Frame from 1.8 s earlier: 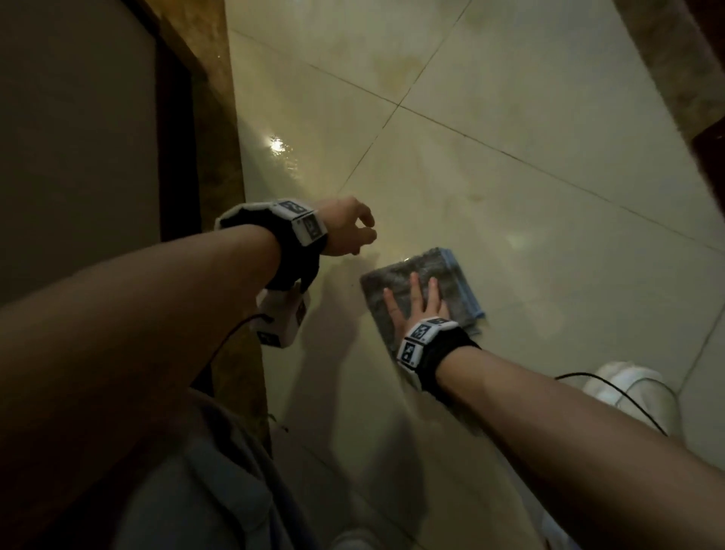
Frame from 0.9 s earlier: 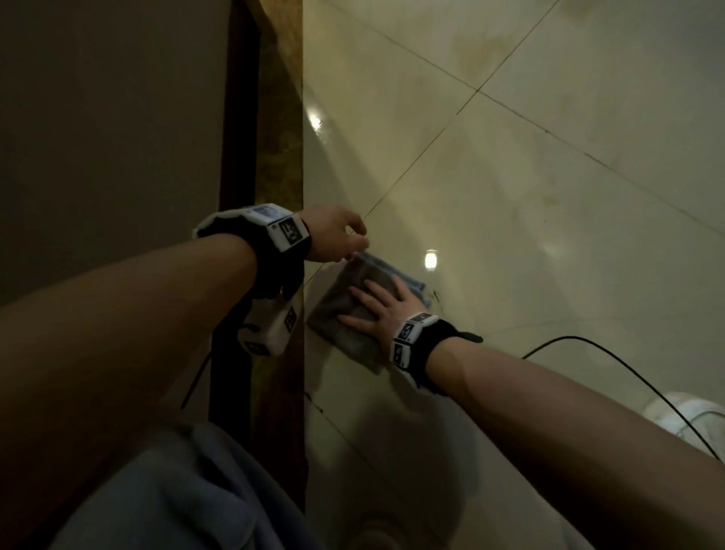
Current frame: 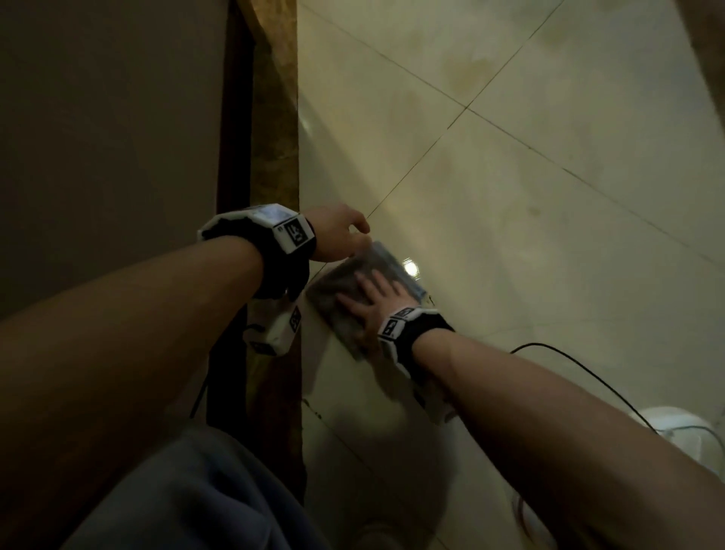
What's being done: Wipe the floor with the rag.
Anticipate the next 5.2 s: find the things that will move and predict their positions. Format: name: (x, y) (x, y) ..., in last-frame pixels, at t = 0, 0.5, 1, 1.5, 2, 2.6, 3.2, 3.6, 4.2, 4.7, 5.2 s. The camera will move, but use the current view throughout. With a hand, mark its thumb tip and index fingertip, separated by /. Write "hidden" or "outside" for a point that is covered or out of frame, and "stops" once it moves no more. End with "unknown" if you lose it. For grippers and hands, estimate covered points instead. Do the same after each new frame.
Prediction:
grey folded rag with blue edging: (366, 297) (396, 277) (416, 281) (510, 277) (540, 260) (584, 238) (577, 243) (536, 243) (521, 246) (564, 222) (616, 220)
left hand: (373, 237)/(366, 230) (385, 222)/(378, 211) (416, 256)/(411, 250) (505, 233)/(497, 218) (479, 224)/(475, 211) (484, 239)/(497, 205) (503, 258)/(526, 207) (493, 259)/(520, 219) (493, 240)/(508, 210) (493, 223)/(499, 195) (496, 218)/(497, 207)
right hand: (354, 338)/(337, 293) (425, 298)/(397, 275) (407, 306)/(396, 273) (499, 298)/(496, 260) (490, 285)/(508, 238) (541, 253)/(553, 216) (547, 266)/(544, 225) (504, 270)/(495, 232) (498, 278)/(478, 240) (535, 254)/(529, 202) (598, 244)/(588, 197)

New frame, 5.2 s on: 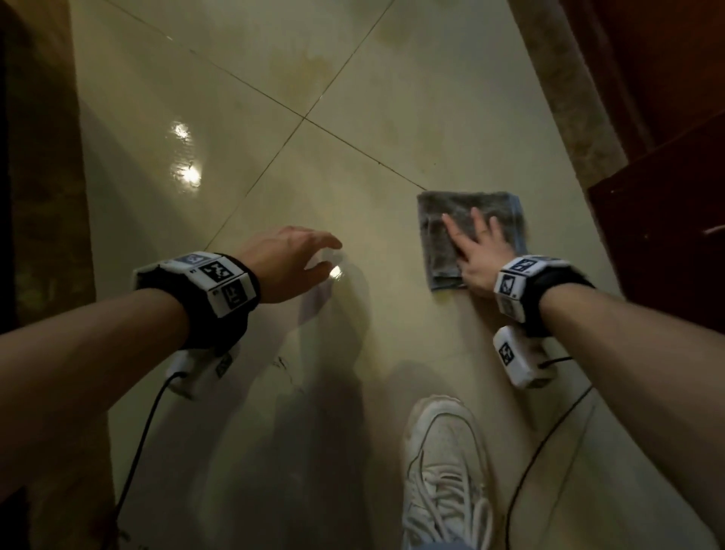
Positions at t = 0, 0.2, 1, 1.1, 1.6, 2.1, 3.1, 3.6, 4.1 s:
grey folded rag with blue edging: (471, 239) (443, 232) (460, 217) (415, 226) (301, 312) (297, 266) (231, 250) (259, 199) (254, 192)
left hand: (335, 260)/(341, 242) (311, 254)/(314, 240) (292, 253)/(300, 227) (288, 251)/(295, 226) (292, 256)/(299, 233) (241, 266)/(245, 240) (139, 300)/(145, 276) (79, 252)/(83, 227) (104, 195)/(107, 179)
right hand: (458, 266)/(443, 215) (427, 265)/(407, 208) (424, 239)/(427, 194) (381, 255)/(377, 204) (309, 356)/(270, 322) (281, 325)/(247, 268) (230, 295)/(195, 252) (276, 222)/(214, 193) (263, 204)/(238, 183)

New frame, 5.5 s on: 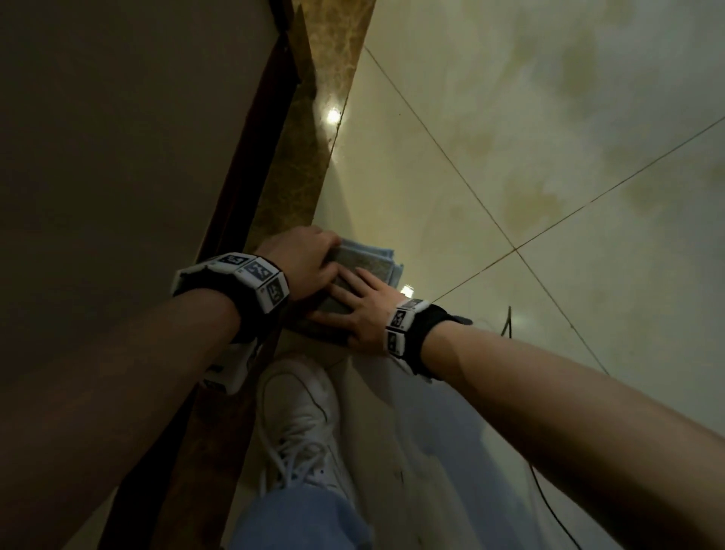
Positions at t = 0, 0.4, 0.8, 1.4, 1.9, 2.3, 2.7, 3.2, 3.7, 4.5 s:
grey folded rag with blue edging: (344, 291) (456, 296) (346, 271) (418, 275) (349, 234) (449, 259) (386, 245) (373, 236) (504, 288) (652, 343)
left hand: (337, 262)/(339, 242) (360, 257)/(359, 235) (331, 241)/(326, 221) (363, 230)/(359, 213) (331, 232)/(328, 220) (420, 230)/(412, 218) (389, 224)/(381, 219) (386, 233)/(367, 240) (487, 238)/(461, 235) (630, 297)/(593, 290)
right hand: (339, 337)/(309, 310) (461, 338)/(428, 311) (336, 312)/(305, 293) (408, 300)/(388, 276) (332, 273)/(316, 244) (441, 291)/(420, 265) (372, 286)/(354, 254) (360, 284)/(346, 240) (486, 318)/(474, 279) (604, 357)/(620, 317)

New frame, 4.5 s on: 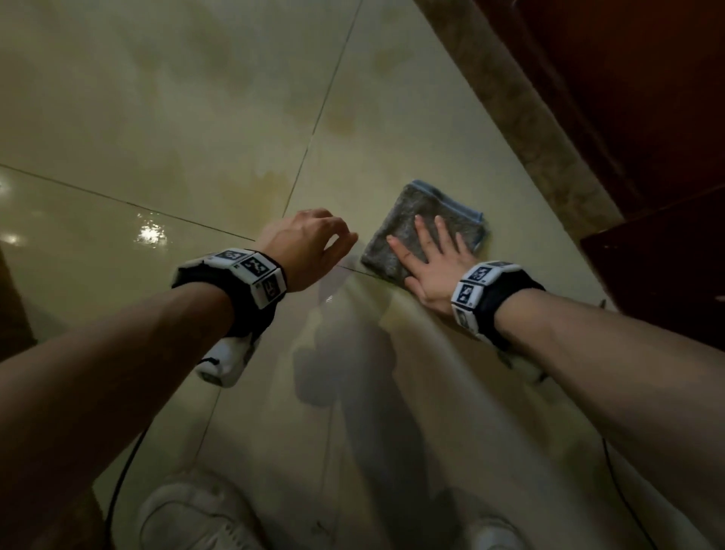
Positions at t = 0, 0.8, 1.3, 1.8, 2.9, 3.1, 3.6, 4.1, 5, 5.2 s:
grey folded rag with blue edging: (425, 239) (450, 256) (430, 266) (422, 251) (292, 263) (203, 337) (328, 223) (187, 322) (174, 324) (223, 269)
left hand: (357, 232)/(345, 238) (400, 216)/(396, 220) (348, 219)/(346, 224) (329, 216)/(329, 219) (200, 263)/(195, 256) (174, 285)/(173, 278) (183, 263)/(180, 256) (172, 289)/(171, 283) (151, 303)/(148, 296) (160, 304)/(156, 296)
right hand: (404, 277)/(392, 235) (462, 287)/(425, 245) (408, 311)/(390, 250) (395, 285)/(391, 229) (270, 309)/(251, 252) (161, 410)/(147, 362) (295, 271)/(301, 203) (166, 398)/(140, 342) (186, 400)/(137, 363) (219, 326)/(183, 271)

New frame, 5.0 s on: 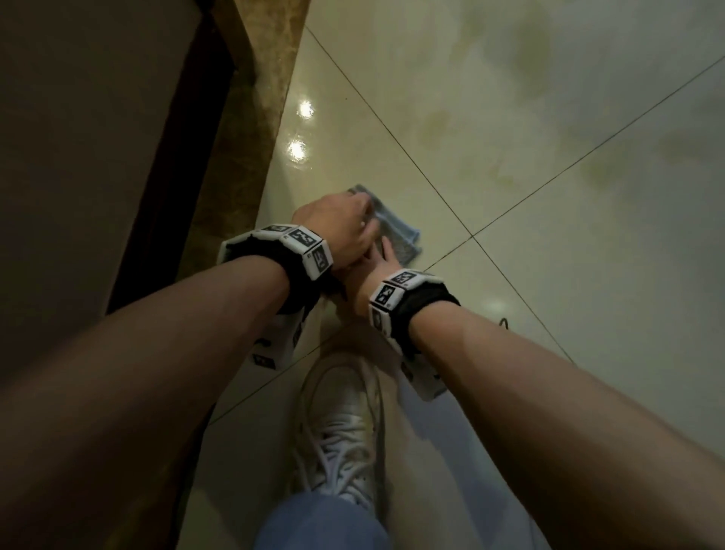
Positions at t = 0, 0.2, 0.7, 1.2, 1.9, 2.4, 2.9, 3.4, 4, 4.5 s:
grey folded rag with blue edging: (364, 243) (426, 227) (362, 238) (452, 199) (363, 189) (311, 186) (429, 143) (306, 196) (304, 144) (403, 113)
left hand: (378, 218)/(370, 210) (381, 223)/(372, 214) (336, 207)/(327, 202) (333, 201)/(327, 193) (311, 180)/(308, 179) (273, 179)/(269, 172) (268, 179)/(266, 172) (284, 175)/(281, 169) (259, 156)/(258, 154) (289, 75)/(282, 92)
right hand: (334, 305)/(318, 251) (390, 268)/(393, 207) (332, 298)/(316, 236) (417, 226)/(426, 174) (343, 233)/(332, 184) (292, 242)/(271, 198) (396, 174)/(408, 128) (301, 244)/(279, 204) (272, 198)/(267, 150) (379, 134)/(380, 97)

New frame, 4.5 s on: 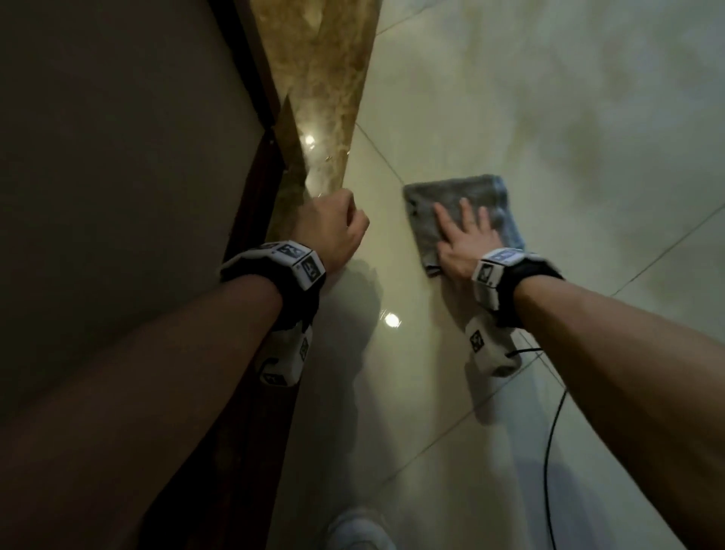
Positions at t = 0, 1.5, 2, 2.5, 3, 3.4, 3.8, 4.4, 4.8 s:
grey folded rag with blue edging: (462, 223) (391, 216) (391, 144) (428, 223) (541, 229) (573, 260) (675, 310) (710, 324) (635, 292)
left hand: (359, 204)/(348, 217) (372, 126)/(363, 137) (363, 135)/(356, 145) (425, 121)/(418, 130) (506, 147)/(499, 155) (578, 195)/(567, 200) (613, 210)/(603, 215) (619, 217)/(609, 221) (613, 226)/(600, 230)
right hand: (437, 244)/(436, 204) (430, 252)/(376, 235) (384, 188)/(360, 153) (447, 280)/(410, 236) (510, 264)/(510, 222) (544, 281)/(541, 249) (638, 317)/(647, 290) (666, 305)/(686, 294) (608, 300)/(599, 274)

